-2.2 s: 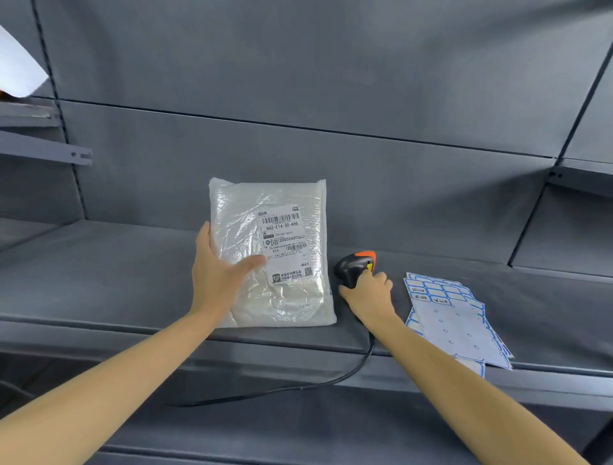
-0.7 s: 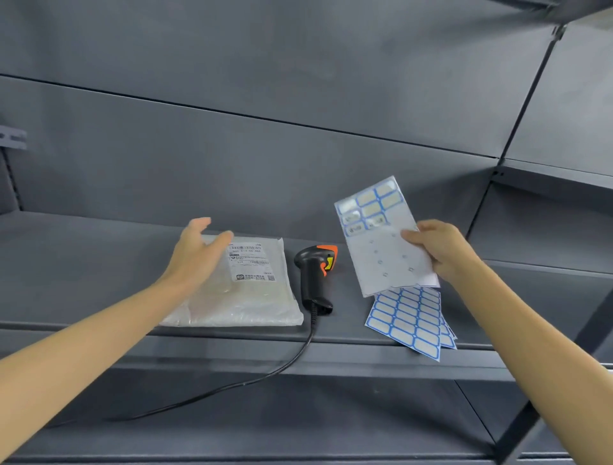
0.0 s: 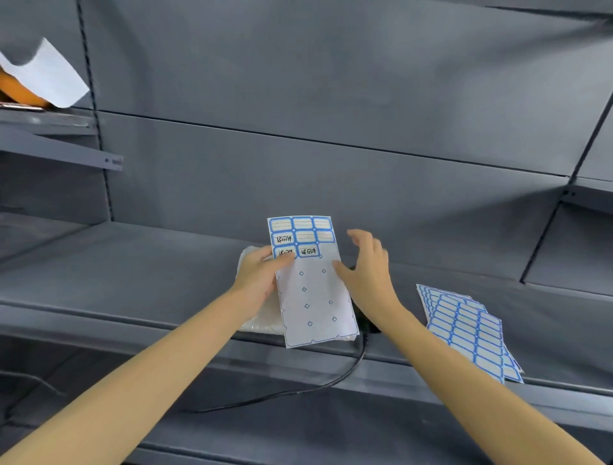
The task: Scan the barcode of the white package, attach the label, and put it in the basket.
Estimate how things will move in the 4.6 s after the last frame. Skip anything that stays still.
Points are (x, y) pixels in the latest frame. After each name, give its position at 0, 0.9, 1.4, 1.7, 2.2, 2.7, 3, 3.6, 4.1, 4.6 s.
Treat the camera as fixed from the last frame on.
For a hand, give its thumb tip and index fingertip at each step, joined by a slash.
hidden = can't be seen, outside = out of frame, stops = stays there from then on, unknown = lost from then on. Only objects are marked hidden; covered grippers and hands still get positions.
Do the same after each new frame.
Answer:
large white plastic package: (263, 312) (263, 312) (263, 312) (263, 312) (263, 312) (263, 312) (263, 312) (263, 312) (263, 312) (292, 298)
partly used label sheet: (311, 281) (315, 293) (305, 289) (297, 289) (214, 292) (217, 295) (221, 295) (244, 282) (361, 280) (451, 325)
blue-bordered sticker label: (308, 250) (310, 255) (313, 253) (308, 245) (308, 265) (308, 284) (288, 295) (301, 291) stops
blue-bordered sticker label: (284, 252) (293, 253) (277, 256) (268, 257) (183, 265) (187, 268) (191, 268) (212, 256) (326, 244) (424, 303)
left hand: (294, 256)/(298, 249) (300, 258)/(305, 253) (288, 262)/(292, 251) (276, 264)/(281, 248) (190, 267)/(206, 256) (194, 269)/(207, 260) (198, 270)/(213, 260) (220, 257)/(234, 247) (294, 242)/(292, 240) (272, 293)/(243, 283)
right hand: (335, 262)/(342, 238) (314, 256)/(309, 257) (314, 253)/(309, 256) (319, 243)/(312, 247) (310, 258)/(313, 265) (296, 286)/(297, 292) (287, 296)/(288, 305) (309, 276)/(300, 285) (380, 253)/(380, 253) (480, 324)/(489, 324)

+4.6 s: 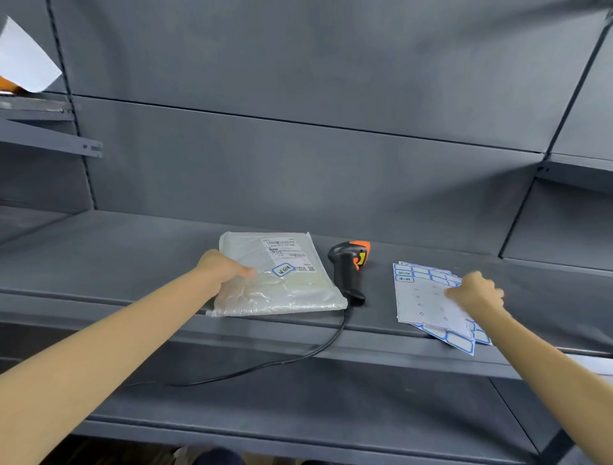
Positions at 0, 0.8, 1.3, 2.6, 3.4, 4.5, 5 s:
large white plastic package: (274, 274) (325, 241) (527, 284) outside outside outside outside
blue-bordered sticker label: (284, 269) (330, 243) (532, 281) outside outside hidden hidden
left hand: (256, 272)/(227, 264) (295, 238)/(285, 236) (420, 261)/(410, 241) outside outside outside (327, 411)/(322, 391)
right hand: (455, 295)/(463, 294) (349, 219)/(343, 240) (558, 277)/(539, 278) outside outside outside (361, 408)/(370, 397)

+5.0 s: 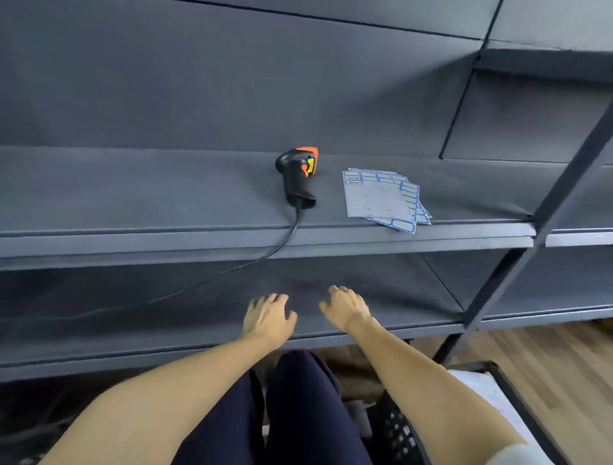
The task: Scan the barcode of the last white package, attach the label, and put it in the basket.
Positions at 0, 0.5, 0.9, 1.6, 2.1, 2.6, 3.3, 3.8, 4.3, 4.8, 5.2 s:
small white bubble-wrap package: hidden outside outside outside outside outside outside outside outside outside (22, 221)
left hand: (292, 307)/(287, 293) (142, 364)/(135, 354) (46, 434)/(38, 426) outside outside outside outside outside outside outside outside
right hand: (323, 300)/(331, 292) (174, 344)/(181, 323) (91, 400)/(100, 379) outside outside outside outside outside outside outside (105, 167)/(109, 157)

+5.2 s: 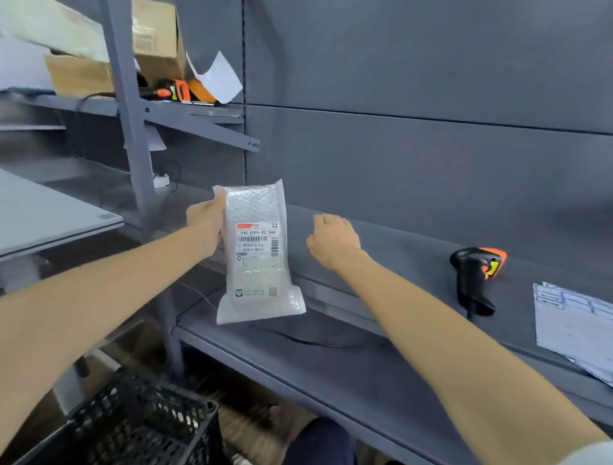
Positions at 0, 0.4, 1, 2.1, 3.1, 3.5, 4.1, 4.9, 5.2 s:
small white bubble-wrap package: (257, 252) (343, 225) (388, 225) (401, 225) (396, 223) (394, 223) (399, 233) (402, 264) (402, 264)
black and orange barcode scanner: (475, 277) (475, 277) (475, 277) (473, 283) (430, 243) (427, 242) (470, 238) (470, 260) (473, 267)
left hand: (221, 186)/(226, 207) (318, 159)/(311, 182) (373, 163)/(369, 185) (386, 243)/(382, 218) (385, 248)/(390, 223) (389, 243)/(387, 222) (387, 248)/(390, 230) (389, 261)/(385, 238) (389, 264)/(381, 245)
right hand: (317, 232)/(319, 224) (391, 216)/(396, 214) (413, 198)/(408, 212) (462, 254)/(490, 251) (411, 251)/(414, 253) (408, 255)/(410, 258) (452, 234)/(459, 241) (451, 271)/(473, 272) (481, 264)/(490, 270)

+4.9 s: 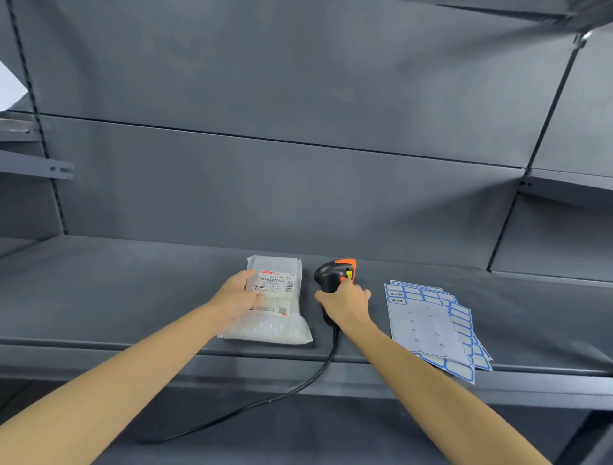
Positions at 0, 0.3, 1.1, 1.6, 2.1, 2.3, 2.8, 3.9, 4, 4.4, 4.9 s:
small white bubble-wrap package: (271, 300) (272, 301) (274, 301) (274, 300) (273, 305) (251, 328) stops
black and orange barcode scanner: (333, 283) (338, 292) (337, 299) stops
partly used label sheet: (423, 323) (423, 323) (427, 325) (429, 320) (369, 250) (328, 267) (283, 291) (287, 299) (285, 294) (279, 298) (217, 304)
blue-bordered sticker label: (397, 300) (397, 300) (397, 300) (407, 301) (335, 228) (290, 241) (256, 271) (268, 276) (268, 276) (265, 281) (301, 267)
left hand: (260, 297)/(254, 270) (261, 299)/(251, 277) (262, 297)/(249, 277) (261, 298)/(251, 278) (267, 293)/(251, 279) (250, 245)/(253, 261) (255, 256)/(258, 248) (266, 262)/(270, 258) (266, 262)/(269, 258) (257, 264)/(259, 256) (198, 262)/(200, 261)
right hand: (321, 292)/(339, 287) (344, 279)/(352, 282) (426, 315)/(451, 317) (436, 313)/(449, 317) (372, 239)/(374, 232) (332, 249)/(336, 241) (298, 271)/(313, 249) (278, 271)/(276, 265) (279, 272)/(275, 267) (278, 277)/(273, 274) (308, 263)/(310, 267)

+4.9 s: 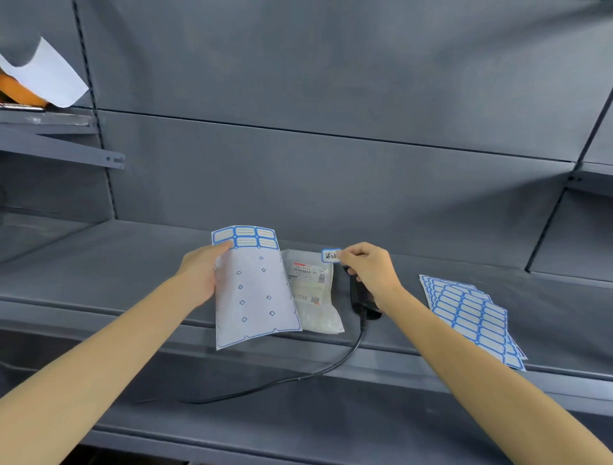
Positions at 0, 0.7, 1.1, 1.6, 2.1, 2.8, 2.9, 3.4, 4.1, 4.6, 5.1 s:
small white bubble-wrap package: (310, 290) (310, 290) (310, 290) (310, 290) (310, 290) (305, 291) (306, 291) (296, 268) (377, 260) (510, 327) outside
partly used label sheet: (253, 286) (250, 288) (243, 289) (254, 283) (319, 273) (495, 334) (494, 332) (489, 345) stops
blue-bordered sticker label: (331, 256) (311, 287) (311, 288) (313, 287) (313, 287) (313, 288) (314, 288) (305, 272) (384, 265) (522, 337) outside
left hand: (236, 246)/(237, 246) (235, 250)/(236, 250) (231, 251)/(234, 250) (240, 242)/(243, 243) (279, 236)/(280, 236) (300, 281)/(273, 290) (299, 282)/(273, 290) (289, 269)/(261, 262) (365, 259)/(358, 252) (491, 323)/(484, 313) outside
right hand: (338, 252)/(340, 256) (316, 287)/(319, 289) (332, 285)/(306, 284) (327, 280)/(307, 279) (324, 246)/(322, 243) (467, 310)/(491, 305) (466, 311)/(495, 302) (468, 307)/(469, 296) (463, 285)/(477, 258) outside outside

